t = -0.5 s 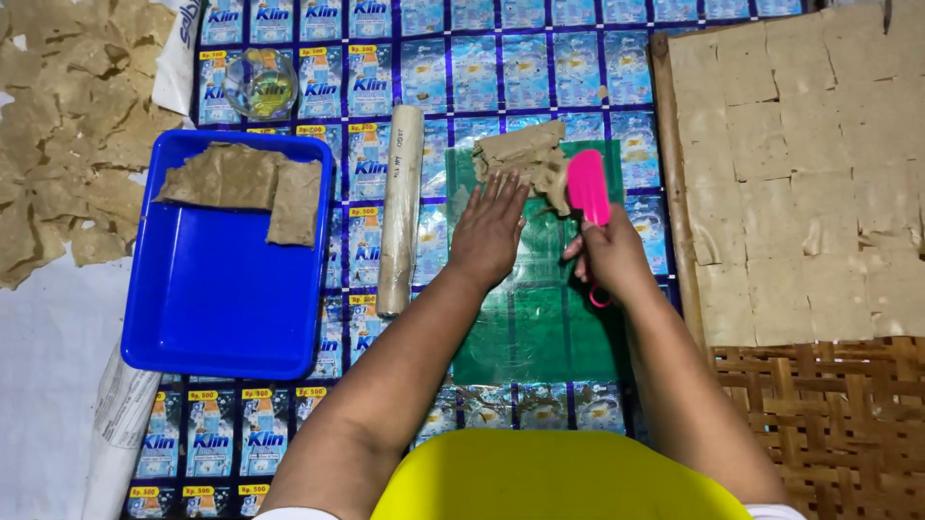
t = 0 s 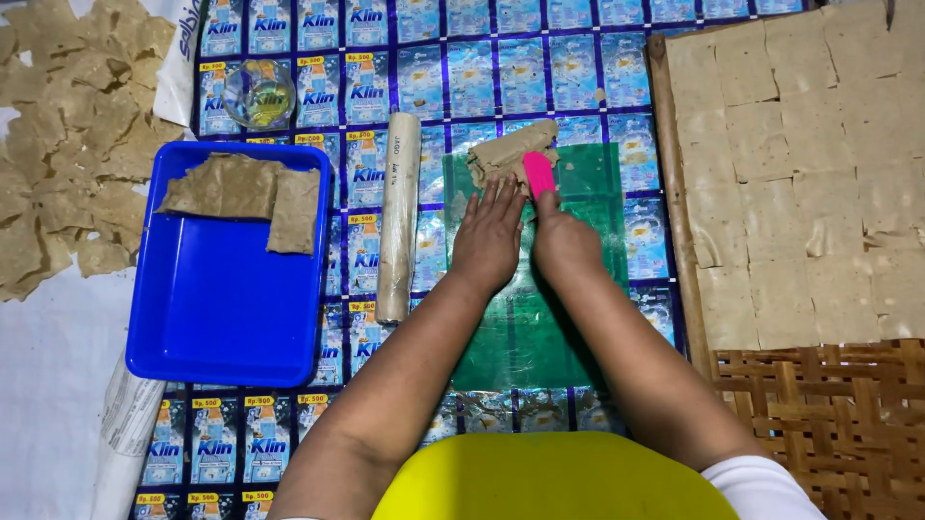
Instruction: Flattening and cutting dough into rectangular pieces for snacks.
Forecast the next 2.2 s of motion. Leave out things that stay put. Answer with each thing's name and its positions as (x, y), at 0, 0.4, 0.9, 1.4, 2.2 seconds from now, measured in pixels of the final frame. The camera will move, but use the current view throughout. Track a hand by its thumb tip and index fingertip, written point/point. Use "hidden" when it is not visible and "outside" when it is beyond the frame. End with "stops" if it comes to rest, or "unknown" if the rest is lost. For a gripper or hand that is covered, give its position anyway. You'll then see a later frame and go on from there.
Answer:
pink plastic spatula: (546, 209) (627, 177) stops
small lump of tan dough scraps: (516, 157) (522, 162) (524, 178) (528, 190) (539, 203)
cream pipe rolling pin: (397, 217) (397, 217) (397, 217) (397, 217) (467, 204)
left hand: (519, 221)/(520, 185) (490, 158)/(475, 123) (507, 188)/(499, 156) (490, 215)/(518, 188) (439, 258)/(429, 199)
right hand: (550, 223)/(552, 203) (608, 181)/(626, 152) (548, 175)/(534, 142) (546, 225)/(533, 195) (588, 150)/(587, 127)

